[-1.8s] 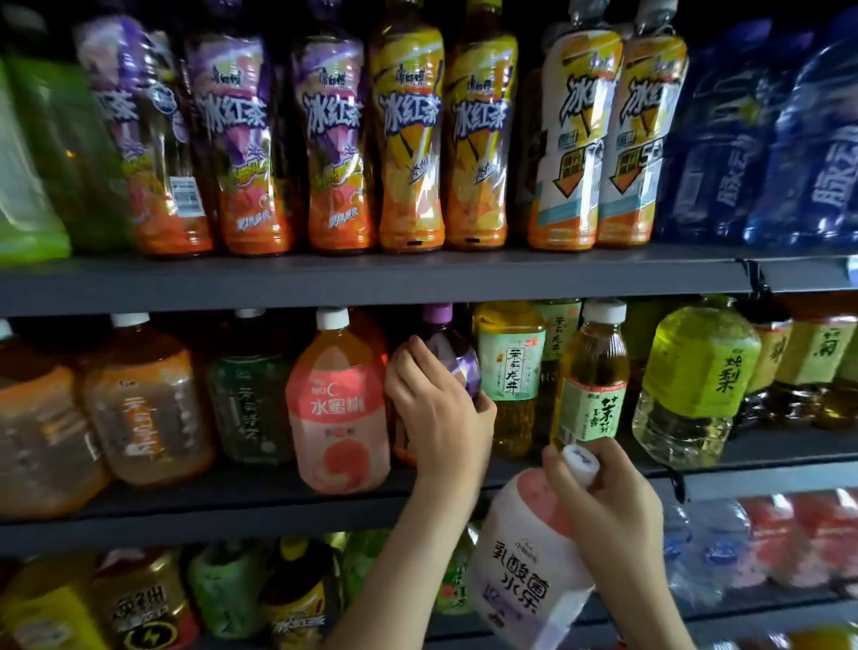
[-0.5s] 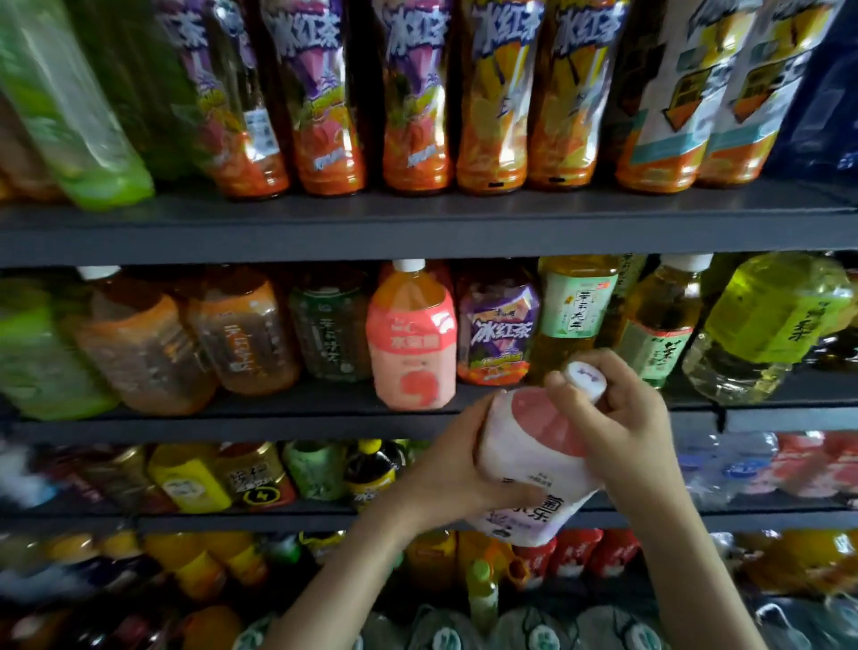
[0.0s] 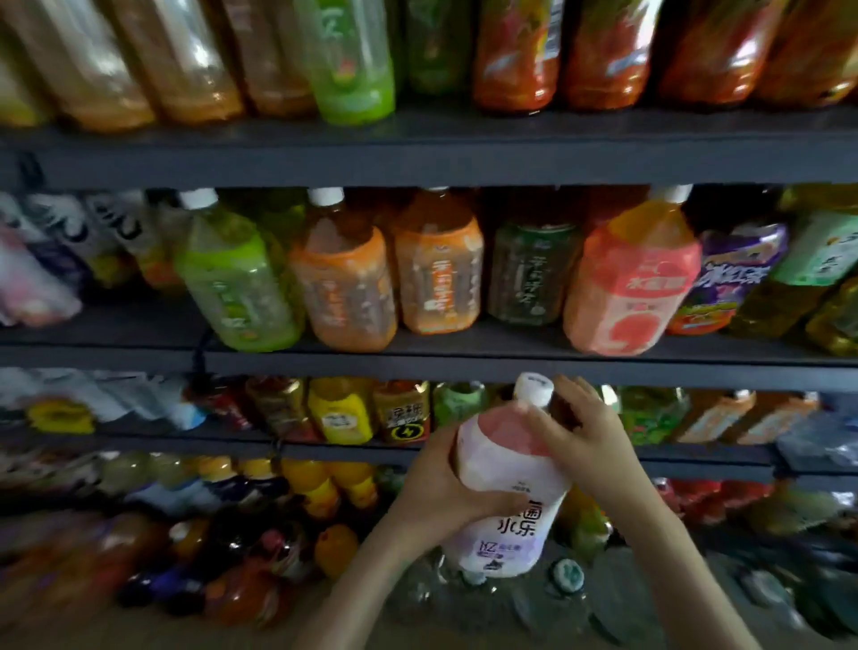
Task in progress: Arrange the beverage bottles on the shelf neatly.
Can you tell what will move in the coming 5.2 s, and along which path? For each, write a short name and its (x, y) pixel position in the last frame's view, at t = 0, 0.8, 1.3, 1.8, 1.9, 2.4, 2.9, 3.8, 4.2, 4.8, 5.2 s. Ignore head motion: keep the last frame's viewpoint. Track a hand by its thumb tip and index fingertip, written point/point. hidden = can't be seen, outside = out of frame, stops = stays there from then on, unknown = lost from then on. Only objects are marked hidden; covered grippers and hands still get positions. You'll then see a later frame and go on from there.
pink and white yogurt drink bottle: (509, 485) (296, 512) (336, 501) (327, 505) (319, 509) (289, 565) (276, 648) outside outside stops
amber energy drink bottle with gold label: (282, 406) (282, 406) (267, 400) (229, 464) (225, 487) (208, 585) outside outside outside hidden hidden
amber energy drink bottle with gold label: (402, 409) (402, 409) (402, 409) (402, 409) (402, 409) (402, 409) hidden hidden hidden (383, 413) (390, 397)
yellow honey pomelo bottle: (341, 409) (341, 409) (341, 409) (341, 409) (341, 409) (341, 409) (341, 409) (341, 409) (341, 409) (326, 409) (331, 386)
left hand: (528, 502)/(493, 432) (265, 515)/(277, 477) (298, 419)/(247, 394) (265, 477)/(216, 451) (263, 497)/(218, 473) (242, 584)/(193, 557) outside outside outside (335, 446)/(285, 417) (360, 421)/(286, 397)
right hand: (514, 404)/(539, 419) (283, 456)/(277, 464) (334, 469)/(328, 475) (321, 478)/(319, 482) (315, 478)/(303, 491) (260, 542)/(270, 539) (248, 645)/(248, 633) outside/(282, 641) (245, 632)/(242, 607) (364, 440)/(403, 422) (355, 423)/(412, 404)

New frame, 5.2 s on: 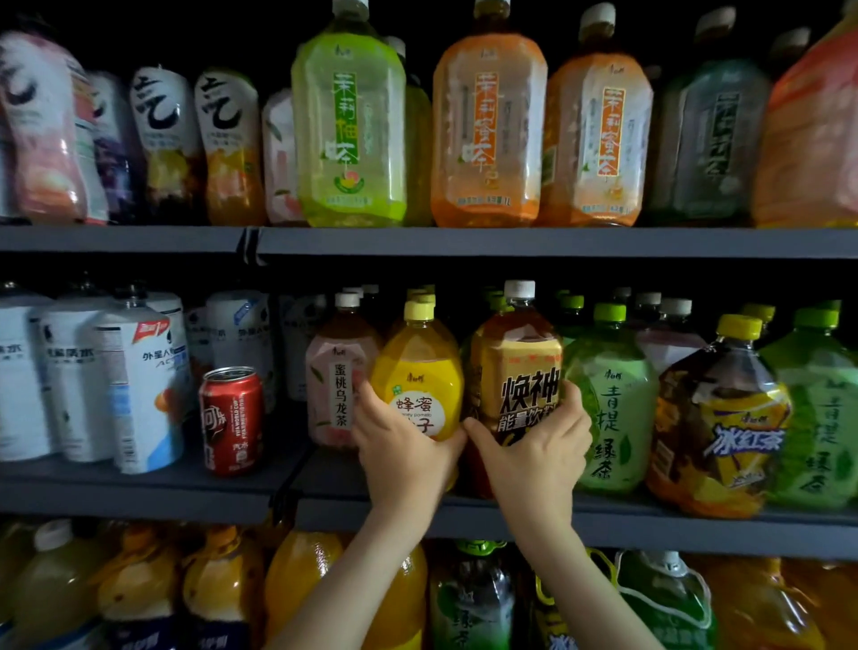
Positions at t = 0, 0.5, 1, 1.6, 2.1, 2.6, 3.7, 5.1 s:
amber energy drink bottle with gold label: (517, 386) (521, 386) (516, 401) (538, 554) outside outside hidden hidden
green grape tea bottle: (811, 409) (811, 409) (811, 409) (811, 409) (811, 409) hidden (819, 422) (518, 401)
iced black tea bottle with yellow cap: (721, 420) (721, 420) (721, 420) (721, 420) (721, 420) hidden (791, 432) (729, 419)
left hand: (473, 419)/(361, 372) (469, 423)/(368, 371) (469, 420)/(405, 362) (603, 610)/(535, 507) outside outside (744, 397)/(739, 334) (533, 468)/(485, 383)
right hand: (466, 422)/(560, 383) (477, 416)/(571, 391) (456, 441)/(558, 400) (577, 477)/(571, 438) outside outside (786, 323)/(815, 326) (497, 305)/(520, 324)

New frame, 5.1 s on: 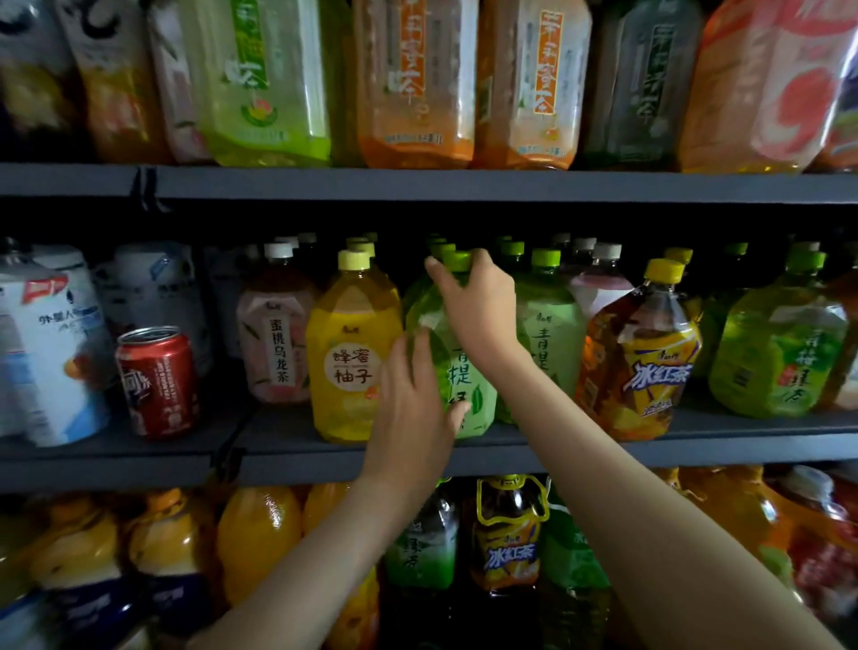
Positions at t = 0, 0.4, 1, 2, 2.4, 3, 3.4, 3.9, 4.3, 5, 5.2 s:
pink and white yogurt drink bottle: hidden hidden hidden hidden hidden outside outside (458, 647) (696, 391) (660, 353) (655, 347)
green grape tea bottle: (452, 348) (444, 347) (424, 357) stops
iced black tea bottle with yellow cap: (641, 355) (641, 355) (641, 348) (714, 349) stops
left hand: (468, 409)/(421, 331) (421, 388)/(418, 334) (573, 404)/(611, 325) (719, 571)/(702, 521) outside outside outside (494, 617)/(435, 508) (720, 407)/(662, 323) (663, 353)/(622, 284) (650, 357)/(627, 280)
right hand: (431, 252)/(456, 271) (452, 298)/(483, 236) (594, 360)/(696, 322) (700, 475)/(737, 417) outside outside outside (474, 549)/(484, 457) (593, 464)/(678, 375) (609, 394)/(701, 348) (621, 397)/(696, 344)

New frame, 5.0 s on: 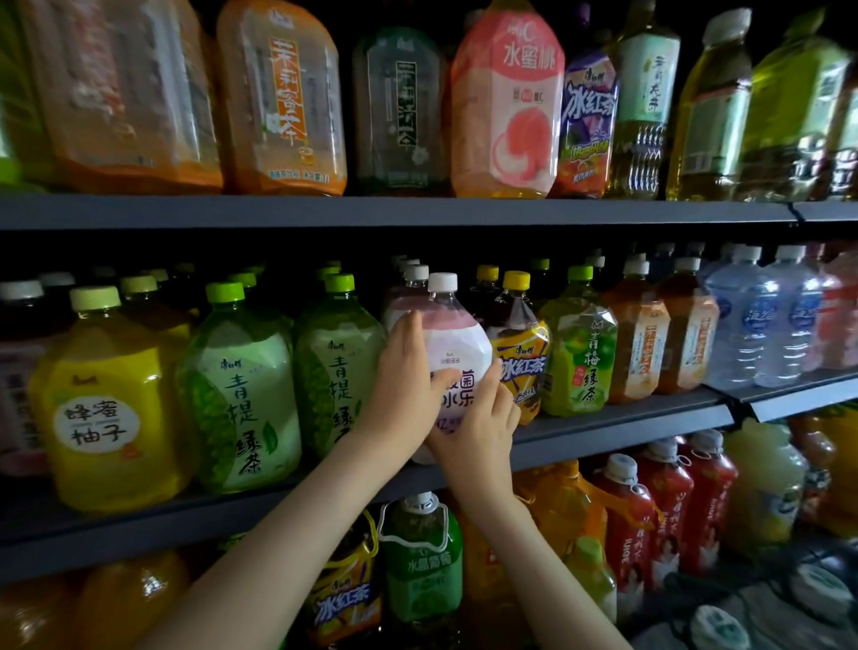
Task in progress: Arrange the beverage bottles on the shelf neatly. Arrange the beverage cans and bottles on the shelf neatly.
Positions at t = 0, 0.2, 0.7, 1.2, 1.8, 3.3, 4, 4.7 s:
left hand: (456, 368)/(417, 304) (446, 373)/(415, 299) (424, 446)/(452, 363) (242, 568)/(235, 492) outside unknown
right hand: (416, 413)/(495, 359) (430, 415)/(489, 356) (465, 439)/(491, 381) (242, 568)/(254, 501) outside unknown

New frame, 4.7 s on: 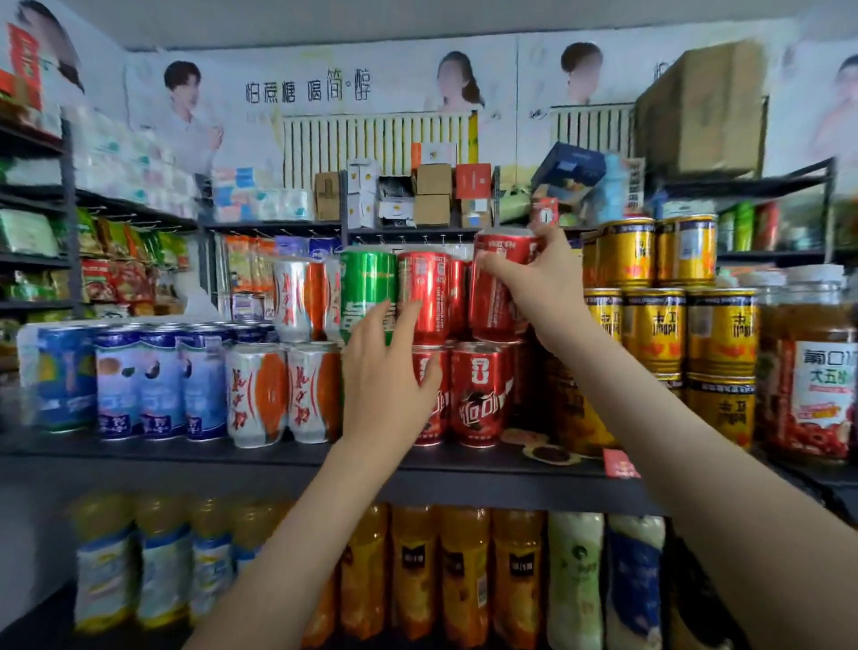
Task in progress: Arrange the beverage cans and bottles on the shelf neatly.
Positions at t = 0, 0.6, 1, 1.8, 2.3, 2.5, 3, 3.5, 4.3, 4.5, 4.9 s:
red cola can: (504, 284) (473, 293) (472, 292) (472, 299) hidden hidden hidden hidden hidden hidden hidden
left hand: (438, 349)/(415, 289) (436, 346)/(415, 284) (444, 350)/(421, 289) (501, 449)/(484, 410) outside outside outside outside outside outside outside
right hand: (475, 252)/(525, 224) (447, 282)/(494, 250) (446, 331)/(495, 289) (521, 445)/(538, 406) outside outside outside outside outside outside outside

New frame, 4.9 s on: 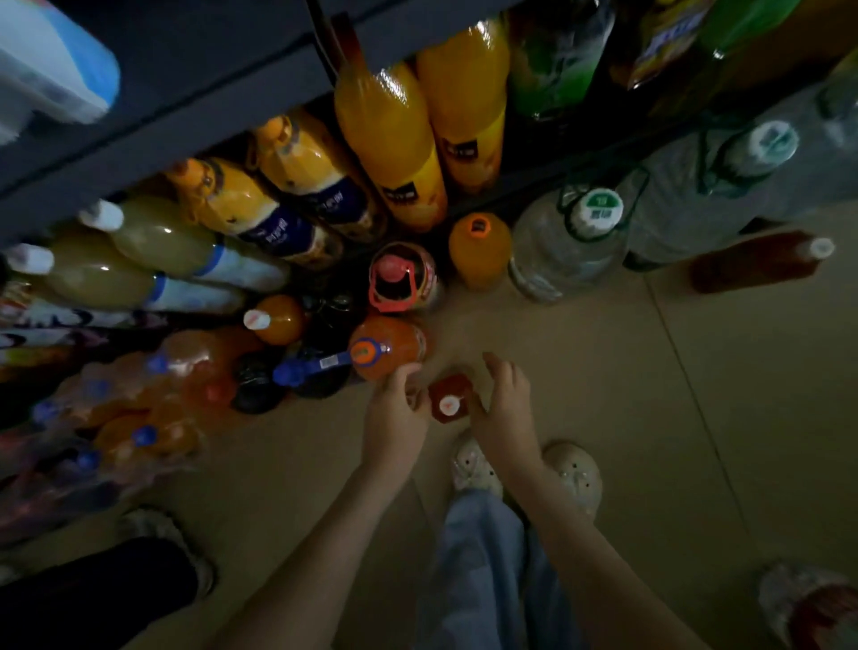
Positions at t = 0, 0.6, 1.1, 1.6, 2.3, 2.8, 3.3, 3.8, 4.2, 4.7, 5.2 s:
left hand: (423, 393)/(421, 365) outside outside unknown
right hand: (471, 394)/(481, 355) outside outside unknown

